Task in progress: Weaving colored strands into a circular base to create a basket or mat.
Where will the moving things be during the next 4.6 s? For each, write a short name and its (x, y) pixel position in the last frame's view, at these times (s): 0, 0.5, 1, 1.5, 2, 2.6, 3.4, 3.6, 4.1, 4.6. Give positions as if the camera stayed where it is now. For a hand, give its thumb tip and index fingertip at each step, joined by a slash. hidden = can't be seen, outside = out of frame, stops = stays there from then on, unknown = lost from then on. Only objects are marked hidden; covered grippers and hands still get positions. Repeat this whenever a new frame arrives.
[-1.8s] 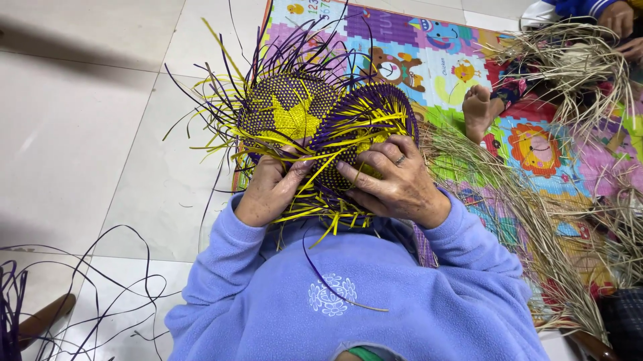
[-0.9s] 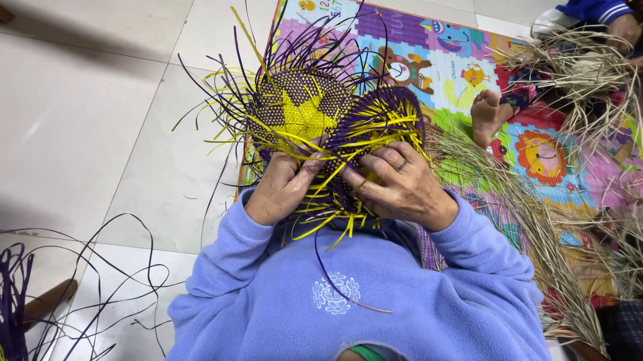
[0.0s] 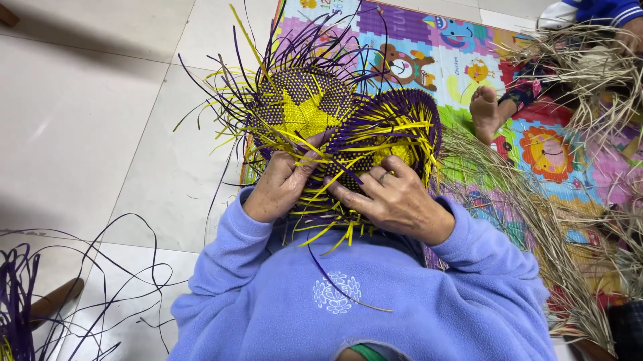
yellow woven bowl with purple rim: (382, 148) (387, 146) (373, 138) (373, 138) (374, 139) (380, 142) (377, 140) stops
left hand: (317, 151)/(332, 141) (321, 167)/(319, 136) (317, 164)/(316, 139) (313, 166)/(316, 143) (315, 169)/(319, 145) (315, 171)/(320, 146) (320, 172)/(324, 145) (319, 170)/(323, 144) (320, 168)/(324, 142) (322, 162)/(332, 159)
right hand: (354, 190)/(333, 186) (366, 202)/(354, 194) (380, 193)/(375, 170) (384, 190)/(383, 164) (388, 197)/(388, 164) (375, 220)/(377, 167) (367, 215)/(367, 167) (369, 213)/(366, 165) (366, 212)/(361, 165) (359, 208)/(350, 163)

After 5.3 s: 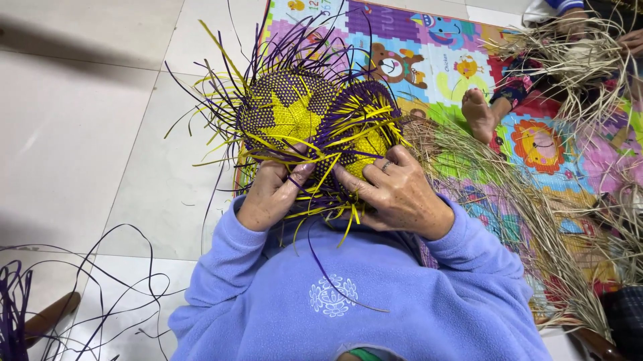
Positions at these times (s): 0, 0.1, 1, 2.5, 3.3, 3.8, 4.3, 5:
yellow woven bowl with purple rim: (359, 140) (362, 140) (361, 140) (364, 141) (362, 141) (367, 137) (372, 137) (378, 140)
left hand: (308, 168)/(314, 165) (308, 168)/(314, 174) (299, 163)/(313, 145) (321, 185)/(321, 134) (314, 184)/(317, 126) (311, 185)/(317, 130) (317, 186)/(323, 135) (318, 190)/(325, 143)
right hand: (344, 208)/(334, 170) (344, 210)/(334, 172) (336, 214)/(327, 178) (341, 198)/(331, 192) (340, 199)/(332, 186) (347, 204)/(331, 178) (354, 199)/(339, 175) (358, 211)/(350, 175)

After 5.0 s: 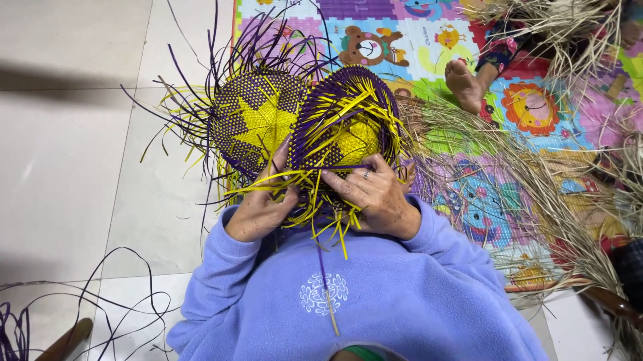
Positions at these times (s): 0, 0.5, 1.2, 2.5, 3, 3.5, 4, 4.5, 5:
yellow woven bowl with purple rim: (345, 130) (354, 132) (362, 134) (363, 137) (455, 115) (435, 218) (423, 191) stops
purple woven base with yellow star and loose strands: (263, 123) (263, 123) (263, 123) (263, 123) (263, 123) (263, 123) (291, 133) (307, 134) (300, 134)
left hand: (293, 190)/(291, 142) (294, 193)/(296, 146) (296, 193)/(291, 147) (289, 192)/(282, 146) (223, 181)/(193, 122) (168, 182)/(174, 181) (242, 159)/(237, 137) (257, 162)/(252, 153) (255, 161)/(253, 155)
right hand: (335, 206)/(321, 171) (341, 208)/(330, 169) (345, 204)/(349, 160) (350, 204)/(354, 156) (432, 151)/(443, 150) (414, 220)/(422, 211) (380, 188)/(379, 176) (316, 166)/(313, 152) (315, 159)/(310, 142)

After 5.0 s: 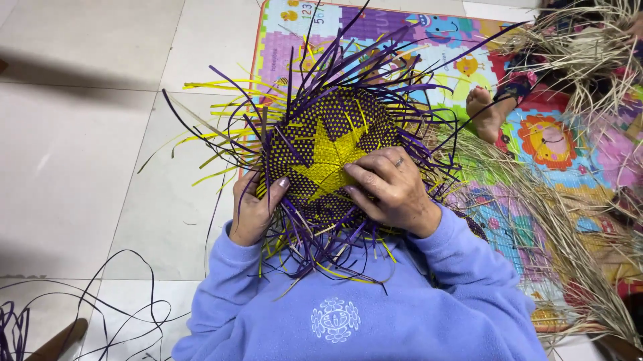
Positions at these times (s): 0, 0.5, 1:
right hand: (346, 184)/(344, 168) (337, 176)/(331, 160) (335, 175)/(330, 161)

